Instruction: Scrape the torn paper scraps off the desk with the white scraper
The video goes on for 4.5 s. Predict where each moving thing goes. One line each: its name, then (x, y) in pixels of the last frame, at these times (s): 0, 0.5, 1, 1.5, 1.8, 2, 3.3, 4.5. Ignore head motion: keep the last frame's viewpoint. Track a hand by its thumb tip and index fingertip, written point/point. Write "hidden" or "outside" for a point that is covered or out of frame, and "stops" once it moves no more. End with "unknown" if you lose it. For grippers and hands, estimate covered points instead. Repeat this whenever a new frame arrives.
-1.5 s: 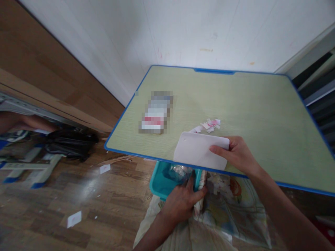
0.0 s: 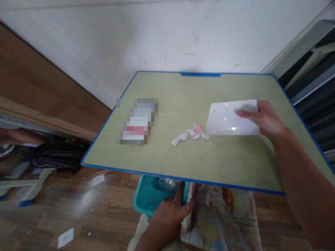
white plastic scraper: (233, 118) (233, 132) (238, 138) (231, 151) (236, 132) (228, 131) (206, 142) (195, 151)
right hand: (239, 113)/(239, 112) (238, 125)/(238, 126) (242, 129)/(240, 128) (237, 142)/(235, 141) (240, 127)/(237, 126) (233, 126)/(230, 125) (211, 137)/(209, 136) (201, 146)/(201, 147)

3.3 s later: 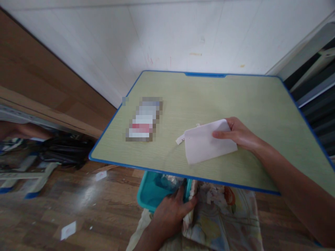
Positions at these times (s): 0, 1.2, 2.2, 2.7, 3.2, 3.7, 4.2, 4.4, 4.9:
white plastic scraper: (209, 142) (199, 149) (233, 121) (233, 119) (235, 118) (233, 120) (235, 116) (233, 120) (235, 122)
right hand: (214, 136)/(213, 135) (205, 145)/(205, 146) (239, 116)/(240, 115) (238, 116)/(238, 114) (240, 115)/(241, 114) (238, 114)/(239, 113) (240, 112)/(240, 109) (239, 115)/(240, 113) (239, 118)/(240, 117)

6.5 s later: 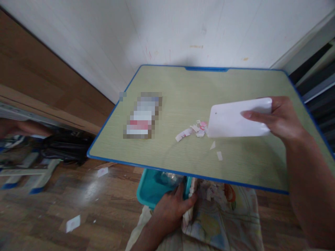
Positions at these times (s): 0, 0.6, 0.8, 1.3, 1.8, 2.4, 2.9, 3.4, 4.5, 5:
white plastic scraper: (240, 118) (247, 120) (242, 124) (244, 120) (244, 121) (248, 123) (250, 122) (244, 129) (244, 127) (239, 149)
right hand: (245, 117)/(248, 115) (253, 119)/(255, 116) (248, 121)/(249, 119) (249, 118)/(252, 116) (250, 119)/(252, 116) (253, 125)/(265, 124) (254, 124)/(265, 123) (252, 131)/(261, 130) (250, 126)/(252, 124) (247, 145)/(249, 143)

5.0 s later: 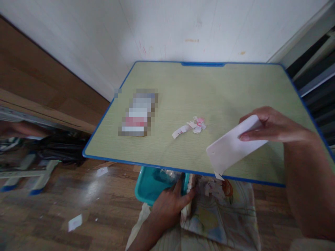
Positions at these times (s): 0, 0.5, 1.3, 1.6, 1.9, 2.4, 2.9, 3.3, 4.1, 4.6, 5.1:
white plastic scraper: (236, 144) (241, 143) (256, 105) (244, 111) (233, 116) (216, 122) (197, 134) (215, 129) (192, 136) (187, 148) (187, 145)
pile of torn paper scraps: (192, 126) (192, 126) (192, 126) (192, 126) (192, 126) (184, 129) (186, 129) stops
right hand: (243, 140)/(245, 138) (247, 138)/(249, 135) (260, 101)/(261, 97) (250, 106)/(250, 102) (240, 112)/(237, 110) (224, 118)/(222, 119) (204, 132)/(204, 133) (220, 124)/(218, 124) (199, 133)/(200, 135) (194, 146)/(203, 151) (195, 143)/(203, 149)

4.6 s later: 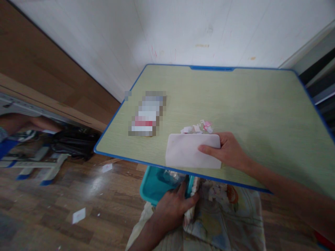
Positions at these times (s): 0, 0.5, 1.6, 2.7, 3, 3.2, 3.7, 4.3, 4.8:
white plastic scraper: (193, 151) (194, 148) (240, 116) (237, 127) (241, 123) (238, 130) (241, 123) (240, 125) (239, 126)
right hand: (201, 149)/(209, 154) (202, 146)/(210, 153) (250, 109)/(250, 109) (244, 123)/(246, 122) (247, 119)/(249, 118) (245, 123)/(247, 121) (248, 119)/(250, 119) (246, 121)/(245, 117) (247, 123)/(248, 122)

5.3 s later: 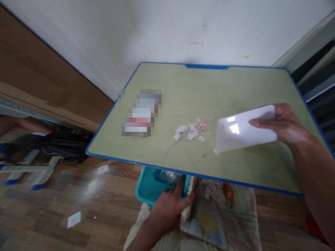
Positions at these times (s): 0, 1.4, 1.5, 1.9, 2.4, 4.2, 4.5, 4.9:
white plastic scraper: (246, 129) (233, 120) (234, 120) (234, 124) (238, 125) (246, 139) (238, 116) (233, 127)
right hand: (251, 124)/(254, 122) (241, 119)/(240, 114) (242, 119)/(241, 113) (241, 122)/(243, 120) (244, 121)/(247, 120) (251, 133)/(253, 129) (245, 112)/(245, 108) (241, 126)/(240, 121)

